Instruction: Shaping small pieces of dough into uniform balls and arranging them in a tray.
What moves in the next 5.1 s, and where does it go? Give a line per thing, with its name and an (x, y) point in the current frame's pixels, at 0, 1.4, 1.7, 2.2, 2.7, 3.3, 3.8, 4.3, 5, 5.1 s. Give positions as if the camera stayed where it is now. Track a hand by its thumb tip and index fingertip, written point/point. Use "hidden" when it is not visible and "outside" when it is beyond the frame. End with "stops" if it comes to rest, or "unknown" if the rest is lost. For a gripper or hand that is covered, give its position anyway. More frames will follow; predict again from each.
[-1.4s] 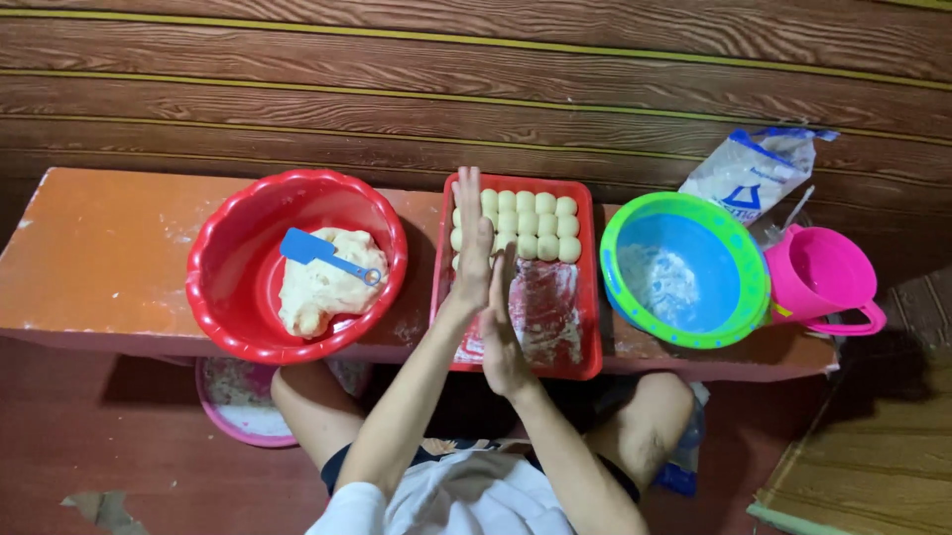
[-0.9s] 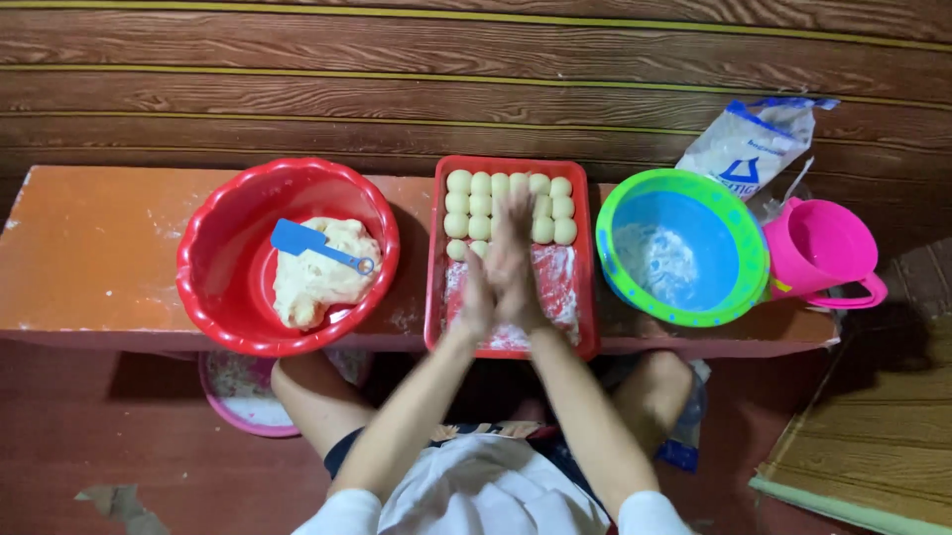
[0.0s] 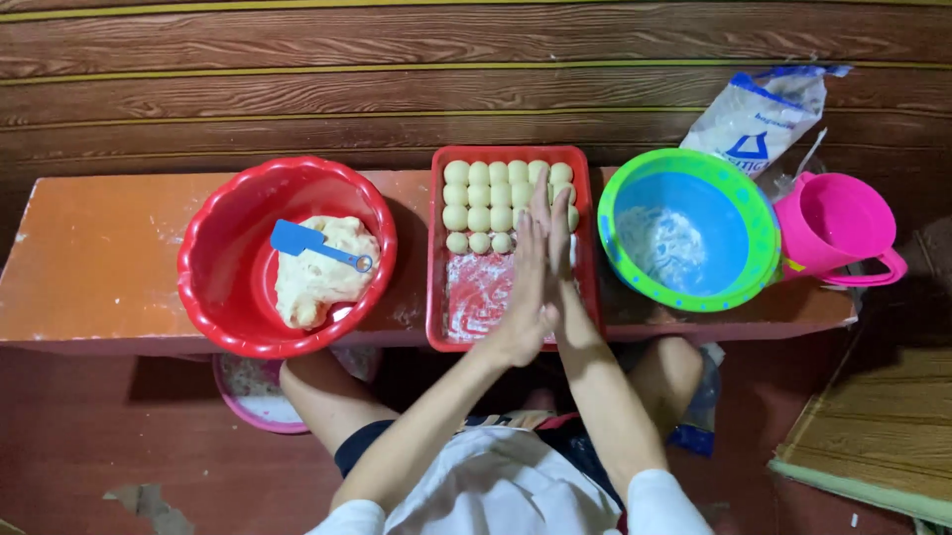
small piece of dough: hidden (484, 265) (469, 279) (479, 267) (482, 266) (470, 262) (463, 261) (474, 276) (465, 279) (462, 278)
left hand: (541, 302)/(527, 208) (474, 246)/(482, 236) (462, 241)/(483, 247) (448, 243)/(496, 254) (474, 248)/(497, 264) (473, 250)/(486, 247) (469, 259)/(455, 231) (464, 242)/(477, 240) (438, 247)/(450, 236) (443, 247)/(445, 229)
right hand: (556, 182)/(536, 168) (508, 253)/(490, 259) (490, 262)/(484, 269) (473, 282)/(472, 290) (479, 276)/(472, 291) (484, 281)/(471, 292) (471, 280)/(465, 290) (474, 297)/(462, 281) (477, 295)/(481, 281) (475, 296)/(469, 290)

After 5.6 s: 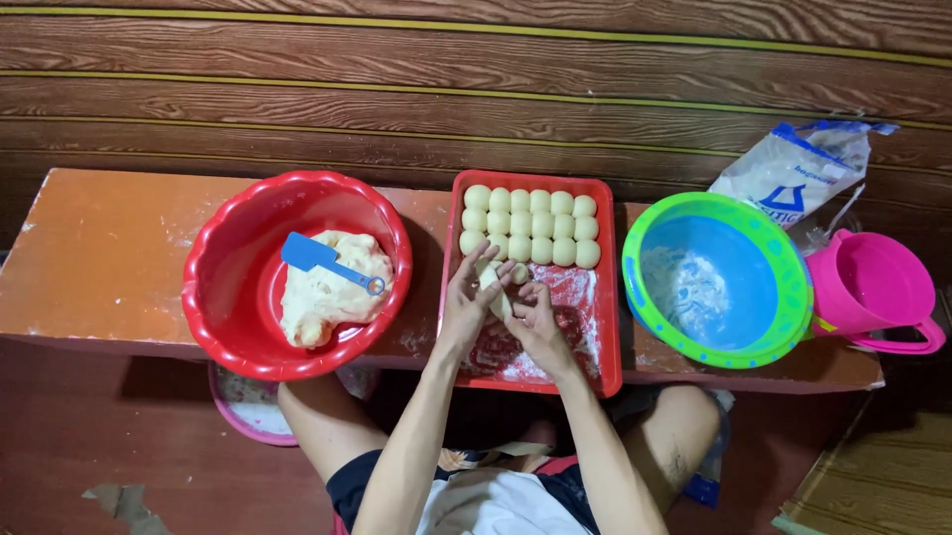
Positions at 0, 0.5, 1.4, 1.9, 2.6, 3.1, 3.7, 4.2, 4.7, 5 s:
small piece of dough: (494, 291) (487, 286) (500, 294) (486, 291) (520, 318) (508, 323) (504, 302) (514, 300) (507, 304) (501, 298)
left hand: (498, 285)/(484, 243) (494, 281)/(477, 243) (492, 269)/(494, 256) (458, 265)/(464, 251) (512, 287)/(522, 279) (512, 293)/(522, 286) (504, 277)/(524, 279) (531, 300)/(535, 299) (515, 266)/(525, 297) (497, 250)/(519, 274)
right hand: (504, 319)/(518, 292) (499, 316)/(503, 297) (511, 306)/(505, 327) (510, 328)/(500, 299) (517, 305)/(510, 299) (506, 312)/(522, 275) (506, 307)/(502, 307) (510, 309)/(501, 320) (505, 304)/(493, 309) (503, 288)/(497, 303)

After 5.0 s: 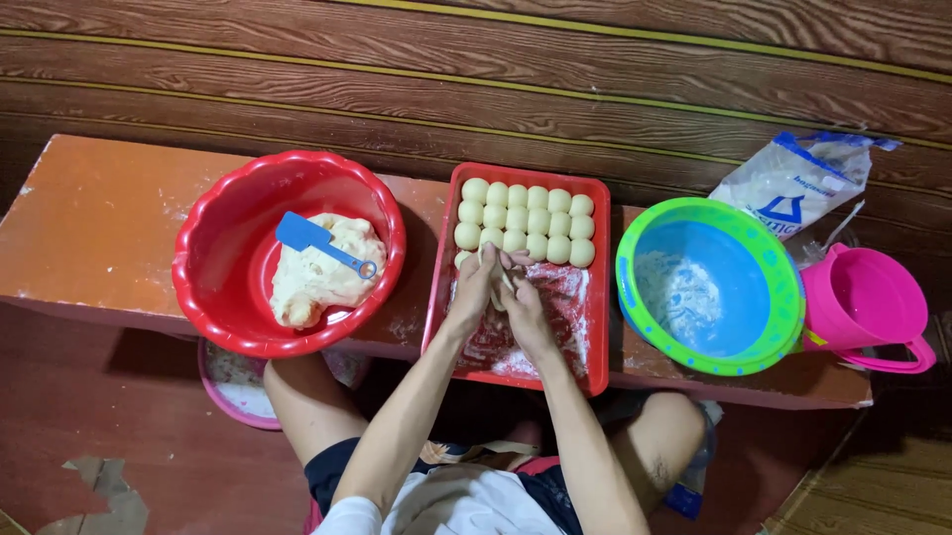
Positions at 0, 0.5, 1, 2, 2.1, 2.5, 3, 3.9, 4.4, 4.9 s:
small piece of dough: (495, 285) (493, 283) (486, 299) (477, 284) (474, 280) (488, 272) (503, 282) (500, 279) (503, 269) (526, 281)
left hand: (493, 237)/(514, 262) (473, 239)/(496, 262) (454, 235)/(483, 254) (442, 232)/(464, 254) (436, 232)/(468, 249) (458, 236)/(513, 248) (512, 256)/(533, 273) (519, 272)/(521, 257) (486, 249)/(502, 273) (526, 246)/(540, 239)
right hand: (497, 275)/(490, 289) (496, 294)/(494, 311) (489, 295)/(493, 312) (486, 312)/(481, 296) (481, 321)/(477, 294) (485, 297)/(487, 288) (508, 283)/(535, 289) (519, 290)/(524, 273) (521, 282)/(510, 275) (537, 277)/(524, 268)

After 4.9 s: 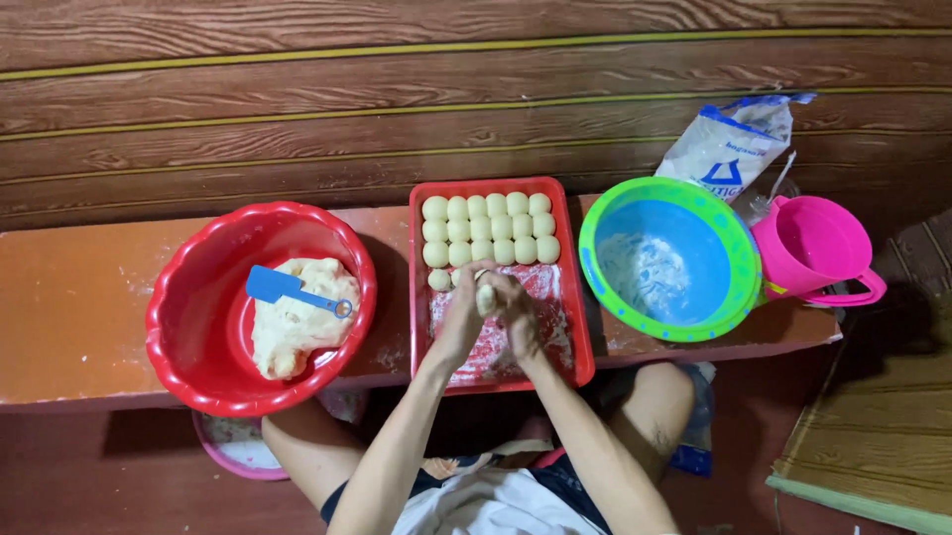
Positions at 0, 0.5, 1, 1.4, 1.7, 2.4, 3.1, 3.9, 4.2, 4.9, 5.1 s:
small piece of dough: (486, 299) hidden hidden hidden hidden hidden hidden (472, 383) (473, 405) hidden hidden
left hand: (474, 268)/(491, 256) (498, 309)/(466, 260) (460, 312)/(464, 262) (402, 343)/(436, 270) (382, 336)/(428, 266) (426, 336)/(449, 275) (440, 354)/(453, 277) (393, 362)/(446, 289) (405, 371)/(475, 331) (403, 338)/(461, 288) (412, 342)/(463, 290)
right hand: (499, 292)/(484, 286) (475, 314)/(477, 290) (467, 299)/(458, 269) (448, 348)/(448, 283) (420, 357)/(430, 286) (459, 407)/(461, 309) (503, 361)/(504, 272) (467, 364)/(481, 274) (470, 396)/(474, 297) (448, 401)/(453, 316) (457, 427)/(457, 346)

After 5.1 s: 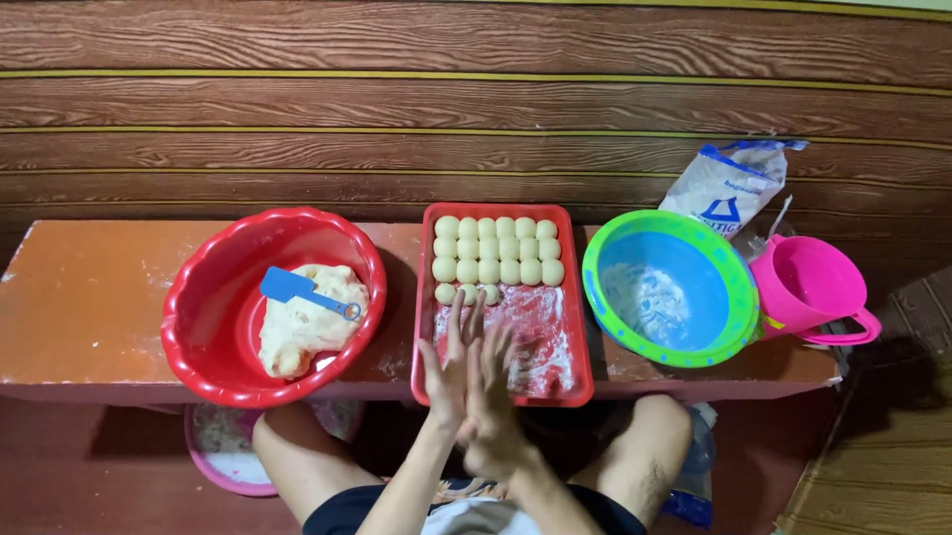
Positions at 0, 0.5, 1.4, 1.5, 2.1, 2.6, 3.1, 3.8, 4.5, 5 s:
left hand: (426, 337)/(477, 296) (408, 348)/(460, 304) (392, 341)/(446, 280) (411, 337)/(455, 283) (405, 338)/(447, 280) (412, 376)/(465, 369) (410, 347)/(457, 283) (410, 340)/(483, 301) (414, 349)/(441, 316) (393, 365)/(443, 288)
right hand: (466, 416)/(473, 340) (433, 408)/(452, 339) (452, 403)/(462, 322) (439, 425)/(440, 341) (445, 427)/(460, 342) (452, 386)/(480, 319) (447, 399)/(463, 332) (417, 382)/(435, 299) (396, 458)/(404, 374) (457, 397)/(470, 307)

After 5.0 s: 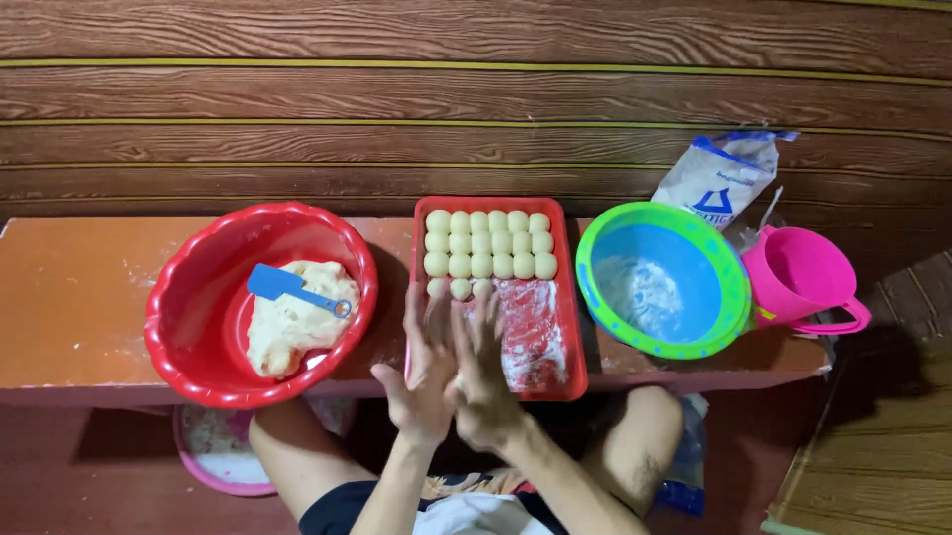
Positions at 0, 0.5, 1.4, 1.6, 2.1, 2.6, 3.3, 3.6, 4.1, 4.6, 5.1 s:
left hand: (385, 368)/(434, 292) (429, 352)/(462, 294) (421, 333)/(470, 288) (404, 347)/(461, 295) (385, 345)/(452, 294) (375, 344)/(438, 287) (409, 419)/(433, 353) (378, 374)/(438, 324) (361, 352)/(429, 289) (416, 365)/(444, 316) (376, 355)/(430, 291)
right hand: (450, 398)/(460, 310) (481, 415)/(497, 328) (447, 398)/(461, 324) (435, 391)/(460, 308) (434, 352)/(455, 298) (402, 441)/(388, 343) (430, 383)/(456, 313) (417, 396)/(453, 316) (429, 417)/(442, 319) (448, 393)/(450, 311) (437, 444)/(443, 333)

